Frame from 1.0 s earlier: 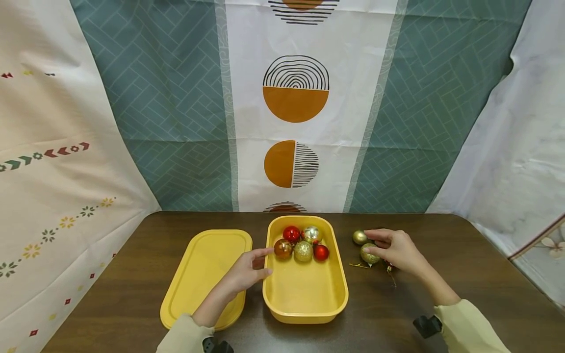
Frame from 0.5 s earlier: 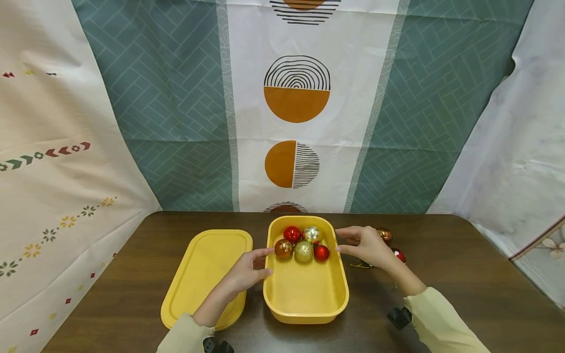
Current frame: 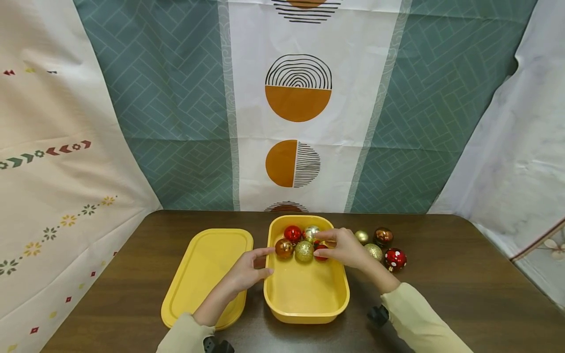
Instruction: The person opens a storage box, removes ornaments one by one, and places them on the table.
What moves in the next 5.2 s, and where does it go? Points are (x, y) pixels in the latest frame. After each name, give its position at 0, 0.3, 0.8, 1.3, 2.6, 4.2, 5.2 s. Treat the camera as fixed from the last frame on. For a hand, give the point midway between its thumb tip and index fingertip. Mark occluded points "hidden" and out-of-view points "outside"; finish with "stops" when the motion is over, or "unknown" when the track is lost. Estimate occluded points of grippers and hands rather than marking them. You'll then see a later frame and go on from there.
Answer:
gold glitter ball ornament: (304, 252) (304, 252) (303, 252) (303, 251) (339, 242) (373, 275) (370, 274)
right hand: (312, 245) (304, 245) (299, 248) (300, 251) (342, 243) (375, 273) (371, 267)

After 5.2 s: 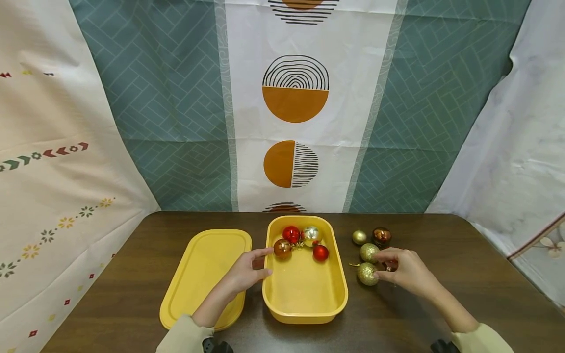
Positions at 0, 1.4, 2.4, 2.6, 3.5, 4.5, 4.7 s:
small satin red ball ornament: (320, 252) (320, 252) (320, 253) (319, 254) (342, 252) (395, 269) (399, 270)
right hand: (369, 267) (314, 249) (314, 255) (312, 254) (340, 252) (394, 267) (398, 270)

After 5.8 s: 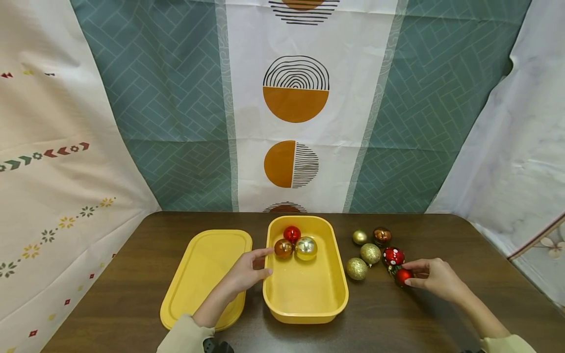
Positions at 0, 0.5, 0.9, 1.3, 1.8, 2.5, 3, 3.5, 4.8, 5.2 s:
large shiny pale gold ornament: (305, 249) (305, 249) (305, 249) (305, 249) (305, 249) (304, 246) (305, 246) (304, 248) (343, 248) (368, 258)
right hand: (401, 278) (400, 271) (383, 261) (352, 252) (323, 247) (302, 244) (301, 245) (301, 245) (344, 248) (370, 257)

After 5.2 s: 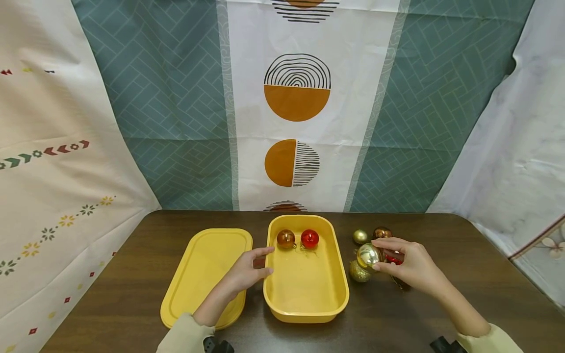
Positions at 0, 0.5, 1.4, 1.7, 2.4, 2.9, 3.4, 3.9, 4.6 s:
large shiny pale gold ornament: (369, 258) (386, 269) (386, 279) stops
right hand: (370, 257) (386, 268) (386, 277) (387, 277) (388, 276) (371, 266) (334, 253) (314, 240) (303, 232)

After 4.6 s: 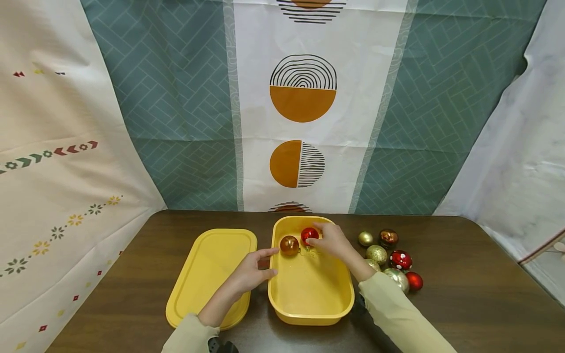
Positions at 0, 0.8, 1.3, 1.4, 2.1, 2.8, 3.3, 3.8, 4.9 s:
shiny red ball ornament: (310, 237) (307, 243) (307, 244) (308, 244) (359, 229) (407, 234) (418, 243) (418, 247) (420, 250)
right hand: (308, 233) (304, 242) (304, 242) (306, 242) (359, 228) (408, 231) (420, 242) (420, 246) (410, 232)

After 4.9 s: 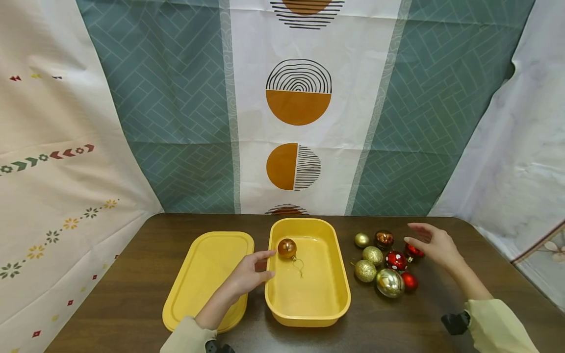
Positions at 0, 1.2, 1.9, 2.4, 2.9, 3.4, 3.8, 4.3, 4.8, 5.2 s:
shiny copper orange ball ornament: (287, 249) (287, 249) (287, 249) (285, 253) (284, 254) (293, 248) (314, 243) (352, 233) (396, 238) (415, 250)
right hand: (405, 232) (315, 239) (287, 249) (284, 252) (283, 254) (293, 249) (315, 242) (357, 234) (402, 237) (421, 249)

